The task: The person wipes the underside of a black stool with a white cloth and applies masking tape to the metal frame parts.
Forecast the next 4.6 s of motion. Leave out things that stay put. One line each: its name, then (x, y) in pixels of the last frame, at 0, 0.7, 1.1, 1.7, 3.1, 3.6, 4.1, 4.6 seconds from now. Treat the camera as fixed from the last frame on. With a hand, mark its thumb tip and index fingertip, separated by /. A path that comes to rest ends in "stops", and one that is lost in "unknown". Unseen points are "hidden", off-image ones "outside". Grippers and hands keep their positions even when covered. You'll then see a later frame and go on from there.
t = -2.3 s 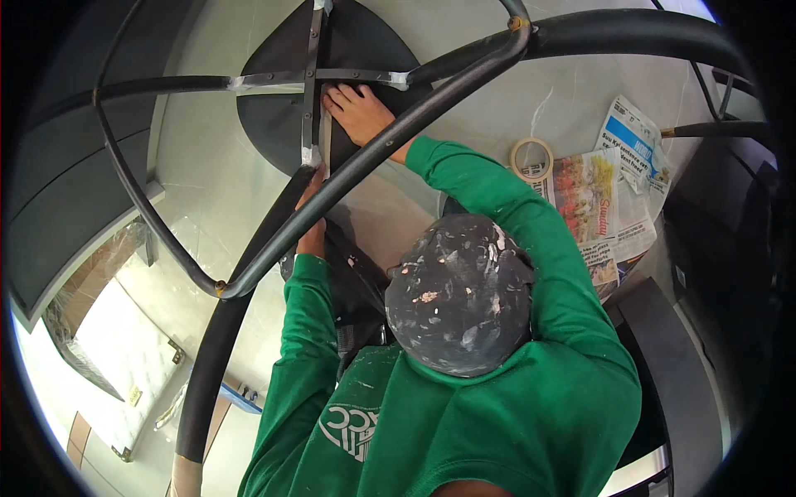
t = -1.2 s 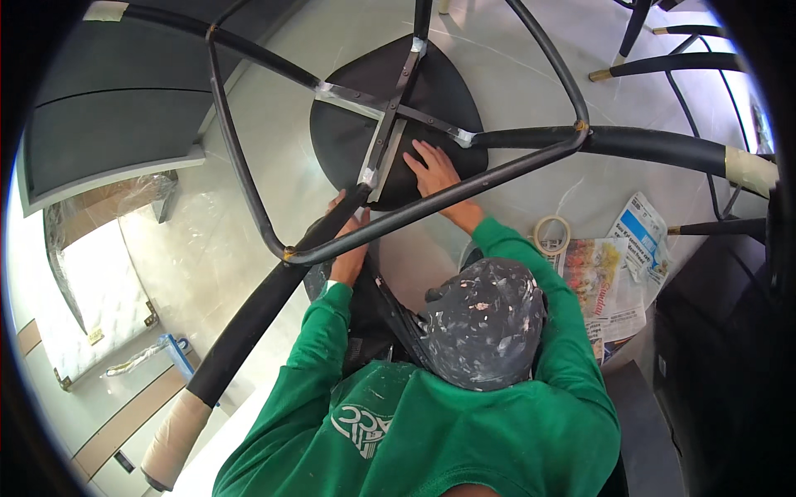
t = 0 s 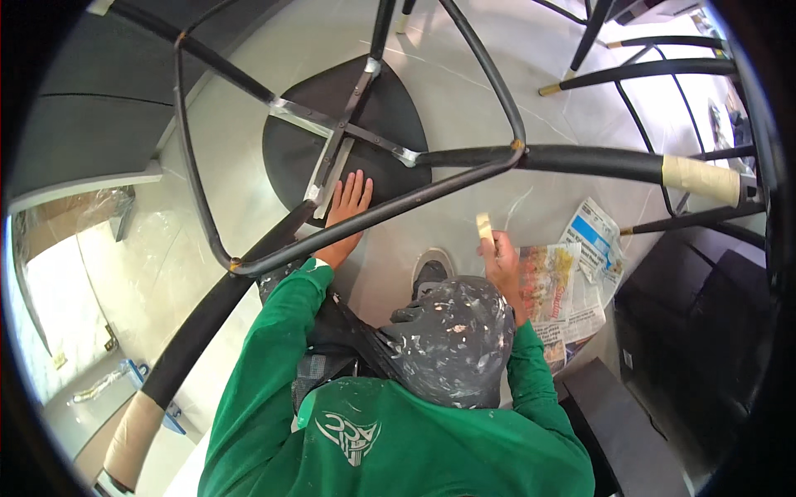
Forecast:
masking tape roll: (485, 232) (397, 184) (392, 181) (432, 192) hidden hidden hidden hidden
left hand: (368, 216)/(369, 181) (383, 181)/(379, 175) (373, 170)/(371, 172) (357, 151)/(350, 148) (372, 163)/(357, 144) (373, 163)/(359, 142) (374, 164)/(358, 143) (379, 166)/(358, 143)
right hand: (481, 244)/(483, 239) (404, 199)/(398, 173) (392, 195)/(386, 165) (433, 202)/(416, 179) (422, 188)/(412, 170) stops

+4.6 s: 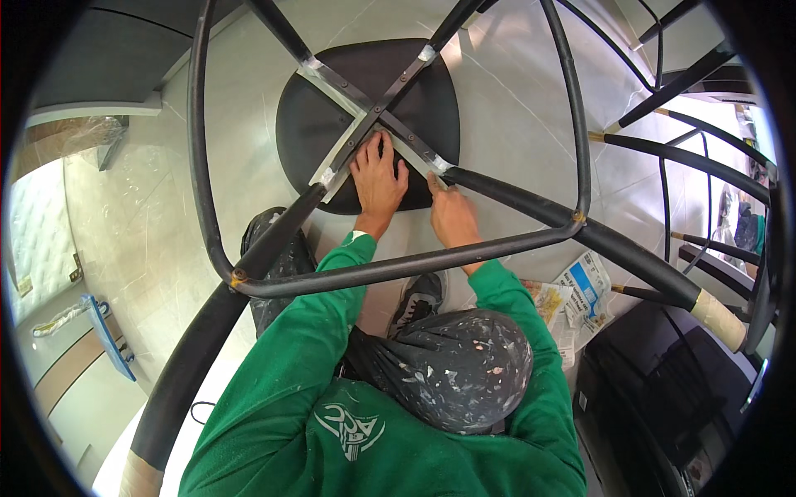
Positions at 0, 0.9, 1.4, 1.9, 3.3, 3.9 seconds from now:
left hand: (400, 162)/(385, 132) (402, 159)/(384, 130) (402, 158)/(384, 130) (404, 162)/(389, 132) (403, 179)/(412, 154) (411, 183)/(417, 157)

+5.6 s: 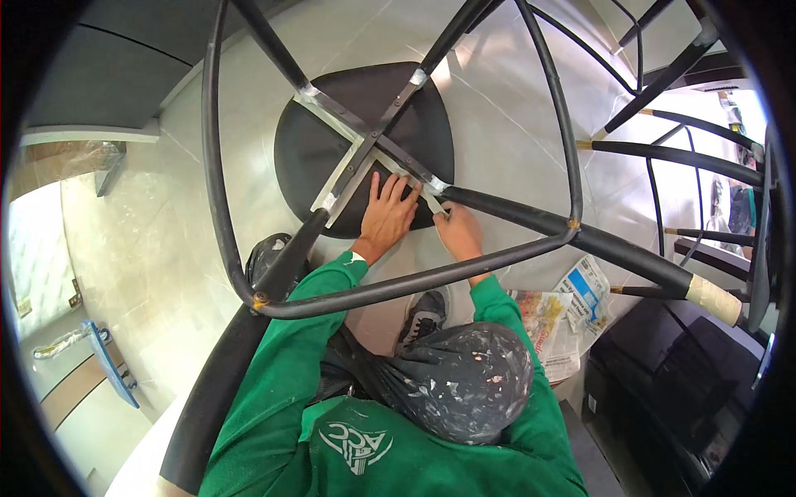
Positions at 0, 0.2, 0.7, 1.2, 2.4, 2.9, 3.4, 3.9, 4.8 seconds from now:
black metal-frame stool: (371, 140) (371, 140) (371, 140) (371, 140) (371, 140) (374, 135) (328, 120) (316, 116) (358, 139)
masking tape roll: (445, 221) (443, 236) (447, 234) (441, 235) (488, 263) (487, 271) stops
right hand: (437, 213)/(444, 206) (435, 213)/(440, 212) (432, 205)/(442, 199) (434, 203)/(439, 204) (475, 257)/(479, 245) (472, 214)/(489, 189) (475, 35)/(507, 8) (498, 75)/(502, 73) (538, 233)/(550, 205)

